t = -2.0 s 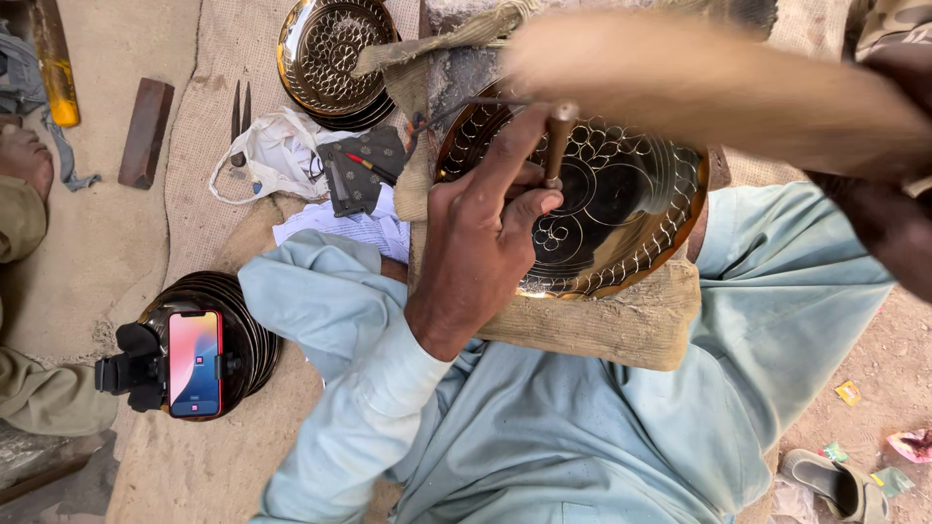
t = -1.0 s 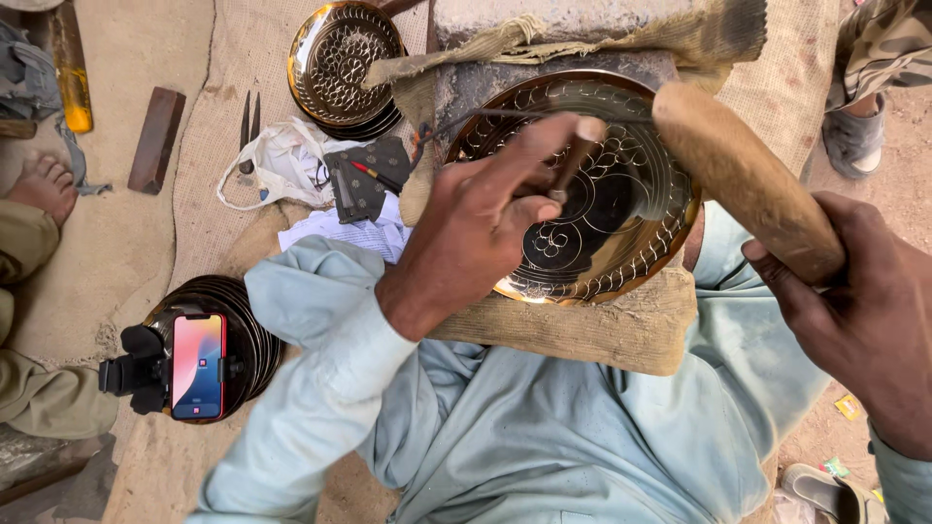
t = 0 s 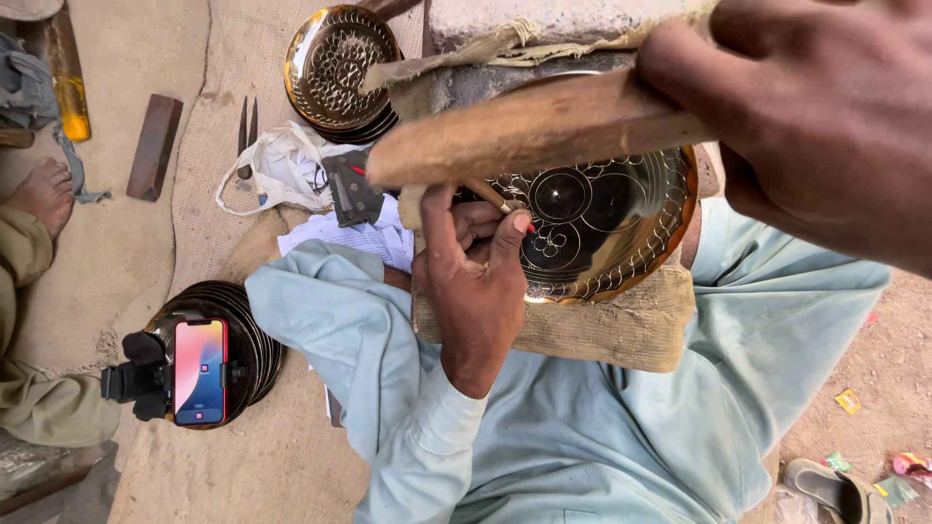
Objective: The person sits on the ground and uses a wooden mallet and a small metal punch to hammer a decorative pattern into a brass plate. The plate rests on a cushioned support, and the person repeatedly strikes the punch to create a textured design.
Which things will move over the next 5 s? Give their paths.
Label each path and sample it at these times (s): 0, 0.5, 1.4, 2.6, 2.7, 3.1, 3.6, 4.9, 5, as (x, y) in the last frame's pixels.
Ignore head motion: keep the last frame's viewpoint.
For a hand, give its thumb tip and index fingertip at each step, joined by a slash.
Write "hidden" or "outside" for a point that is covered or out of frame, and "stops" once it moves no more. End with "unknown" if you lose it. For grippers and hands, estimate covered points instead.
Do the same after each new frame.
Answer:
wooden mallet stick: (546, 128) (645, 134) (718, 247) (432, 176) (478, 159) (391, 126) (611, 133) (760, 395) (705, 351)
small punch with wooden handle: (492, 198) (542, 189) (619, 229) (472, 222) (470, 221) (470, 214) (515, 196) (628, 291) (633, 279)
left hand: (523, 213)/(464, 168) (549, 215)/(537, 143) (545, 220)/(634, 188) (509, 224)/(453, 209) (512, 227)/(454, 208) (515, 225)/(460, 201) (537, 217)/(500, 159) (559, 268)/(669, 279) (559, 272)/(672, 265)
right hand: (712, 110)/(647, 61) (765, 184)/(770, 112) (716, 275)/(757, 260) (639, 151)/(576, 74) (644, 126)/(582, 58) (648, 140)/(591, 66) (772, 156)/(739, 88) (680, 395)/(739, 374) (680, 397)/(733, 361)

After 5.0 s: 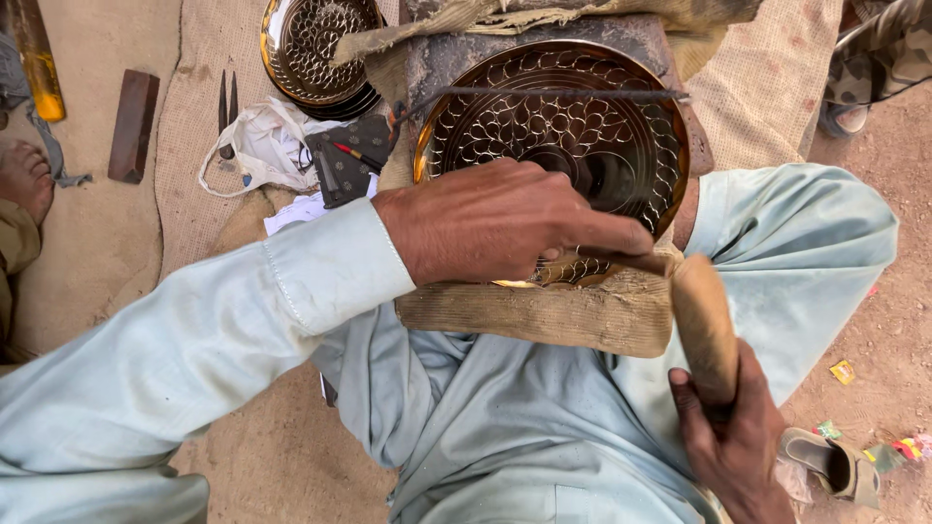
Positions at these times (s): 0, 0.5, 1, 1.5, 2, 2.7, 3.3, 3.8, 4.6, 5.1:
wooden mallet stick: (705, 332) (842, 339) (730, 144) (534, 108) (693, 71) (748, 322) (726, 343) (864, 314) outside (613, 43)
small punch with wooden handle: (623, 259) (625, 250) (464, 193) (482, 200) (534, 172) (631, 240) (638, 259) (641, 242) (469, 198) (510, 177)
left hand: (545, 253)/(664, 244) (550, 235)/(653, 223) (514, 210)/(465, 177) (520, 217)/(458, 169) (541, 211)/(528, 138) (570, 241)/(672, 211) (560, 250)/(672, 244) (575, 240)/(672, 221) (515, 209)/(460, 186) (529, 209)/(504, 152)
right hand: (678, 380)/(734, 342) (713, 353)/(763, 333) (765, 227)/(831, 139) (708, 78)/(640, 25) (826, 156)/(804, 73) (702, 365)/(757, 335) (679, 386)/(741, 347) (730, 346)/(791, 323) (735, 71)/outside (825, 92)/(784, 2)

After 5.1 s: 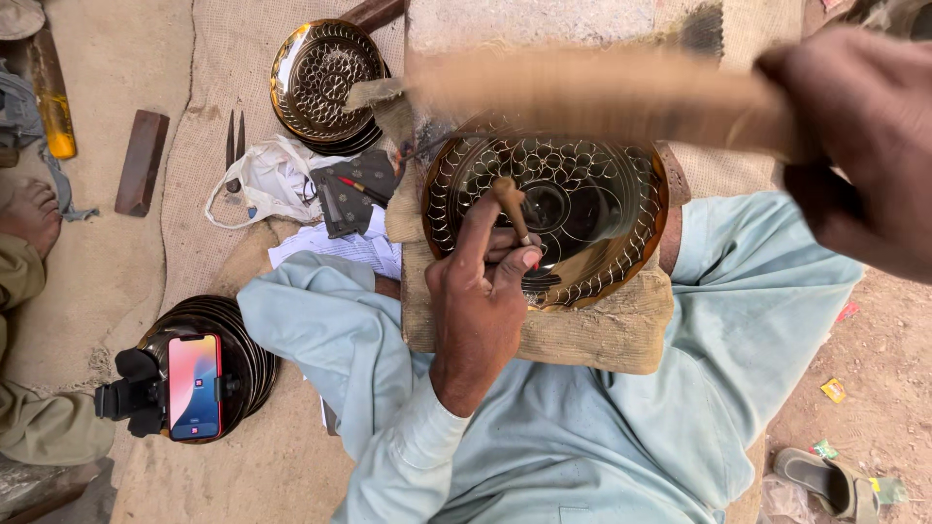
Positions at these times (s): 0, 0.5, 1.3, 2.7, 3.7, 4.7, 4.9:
wooden mallet stick: (612, 99) (770, 248) (725, 330) (622, 146) (673, 102) (764, 250) (888, 281)
small punch with wooden handle: (517, 215) (607, 237) (634, 276) (519, 215) (556, 213) (638, 262) (643, 259)
left hand: (535, 245)/(512, 193) (576, 255)/(624, 202) (576, 276)/(684, 264) (537, 246)/(509, 194) (554, 251)/(550, 181) (583, 260)/(696, 237) (580, 259)/(691, 238)
right hand: (801, 147)/(762, 73) (784, 317)/(819, 276) (696, 385)/(744, 347) (741, 180)/(721, 99) (762, 192)/(766, 133) (744, 291)/(800, 273) (757, 291)/(822, 267)

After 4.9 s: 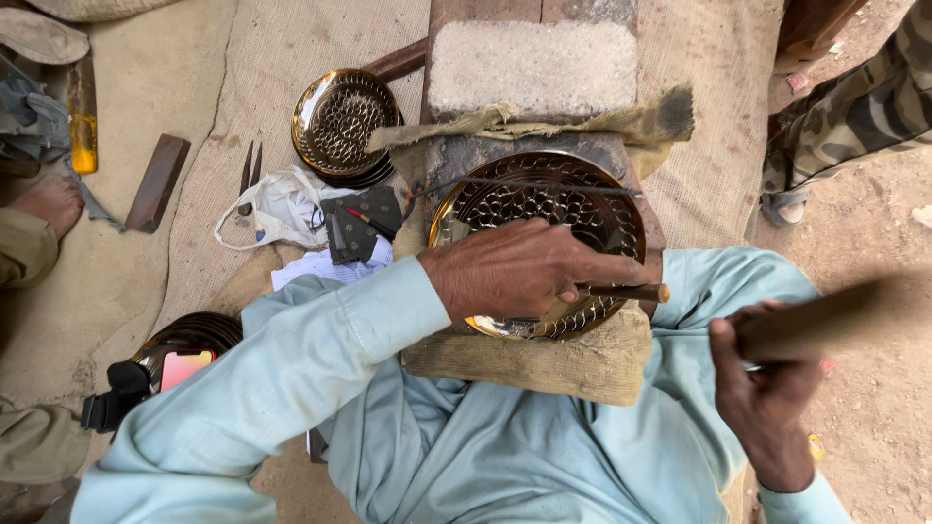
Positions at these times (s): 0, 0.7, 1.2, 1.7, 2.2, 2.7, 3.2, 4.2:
wooden mallet stick: (823, 323) (625, 226) (635, 123) (523, 210) (500, 217) (450, 236) (489, 185) (710, 269)
small punch with wooden handle: (620, 293) (542, 264) (545, 251) (503, 263) (495, 266) (500, 269) (509, 252) (579, 240)
left hand: (567, 291)/(660, 276) (535, 277)/(556, 216) (533, 279)/(547, 213) (526, 274)/(498, 256) (524, 281)/(478, 246) (530, 278)/(492, 261) (538, 280)/(501, 229) (564, 272)/(603, 207)
right hand: (718, 330)/(771, 311) (712, 255)/(723, 193) (675, 231)/(675, 166) (656, 220)/(612, 155) (645, 195)/(633, 136) (616, 179)/(599, 153) (667, 176)/(628, 141) (708, 323)/(732, 300)

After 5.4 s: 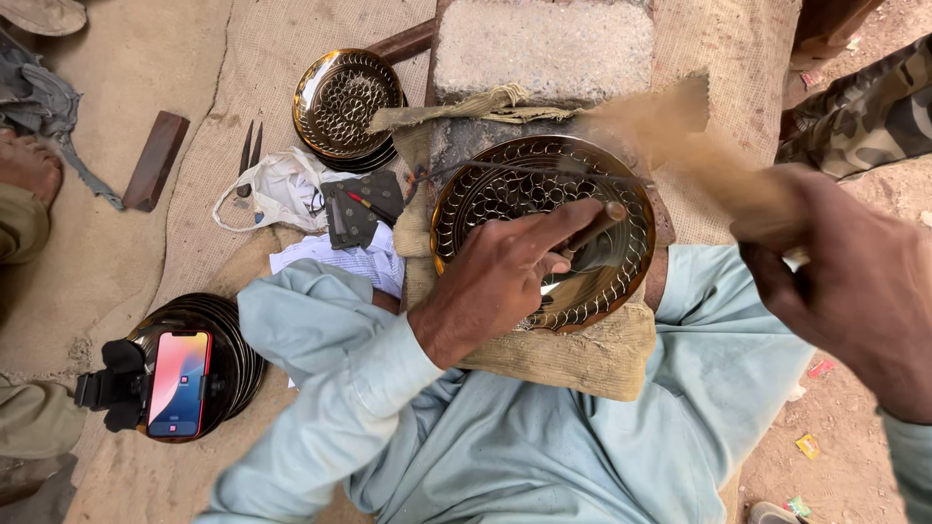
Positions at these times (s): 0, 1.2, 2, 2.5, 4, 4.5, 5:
wooden mallet stick: (706, 167) (541, 178) (768, 218) (820, 329) (553, 189) (687, 161) (716, 245)
small punch with wooden handle: (588, 233) (513, 234) (629, 252) (645, 293) (491, 246) (571, 211) (584, 223)
left hand: (551, 258)/(596, 205) (541, 250)/(501, 209) (581, 261)/(654, 231) (571, 278)/(673, 282) (526, 235)/(504, 221) (542, 238)/(573, 178) (565, 248)/(612, 183)
right hand: (738, 235)/(787, 179) (700, 168)/(657, 109) (735, 271)/(783, 244) (720, 304)/(765, 299) (698, 173)/(674, 111) (737, 216)/(769, 192) (720, 287)/(750, 278)

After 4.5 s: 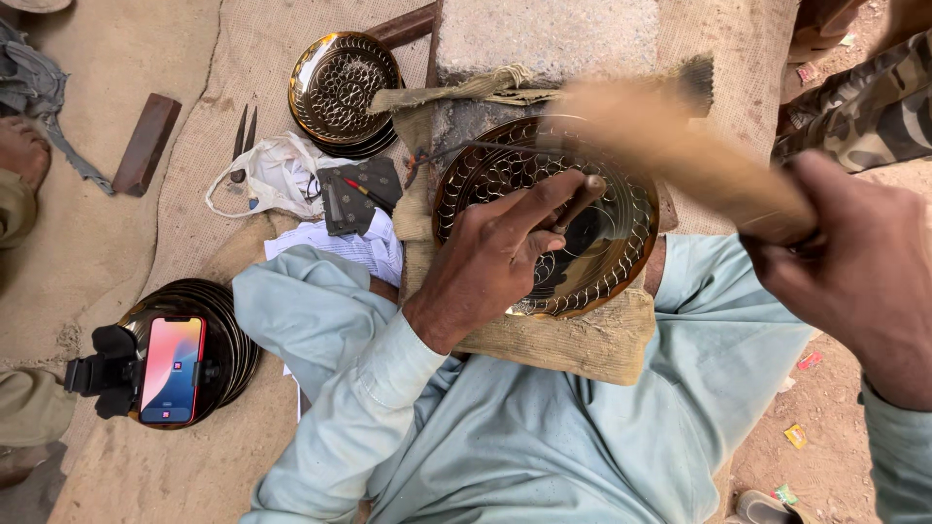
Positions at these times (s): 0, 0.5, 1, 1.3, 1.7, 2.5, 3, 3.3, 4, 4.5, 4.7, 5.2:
wooden mallet stick: (692, 160) (716, 245) (686, 171) (661, 76) (602, 173) (680, 173) (548, 166) (690, 231) (683, 191) (620, 169) (692, 121) (715, 198)
small punch with wooden handle: (577, 207) (590, 220) (583, 208) (531, 194) (526, 220) (506, 220) (509, 227) (583, 241) (519, 217) (514, 230) (420, 207) (422, 213)
left hand: (546, 234)/(580, 174) (569, 244)/(620, 180) (552, 232)/(598, 168) (540, 231)/(526, 167) (535, 235)/(515, 185) (538, 247)/(502, 199) (530, 251)/(499, 197) (559, 249)/(612, 195) (538, 242)/(517, 195) (531, 244)/(505, 200) (473, 230)/(418, 182) (447, 250)/(414, 188)
right hand: (740, 216)/(773, 192) (719, 287)/(749, 278) (735, 219)/(765, 170) (731, 176)/(735, 108) (728, 188)/(711, 122) (742, 234)/(763, 187) (711, 189)/(707, 136) (743, 274)/(772, 239) (749, 234)/(771, 200) (774, 171)/(753, 107) (778, 192)/(797, 133) (680, 278)/(706, 266)

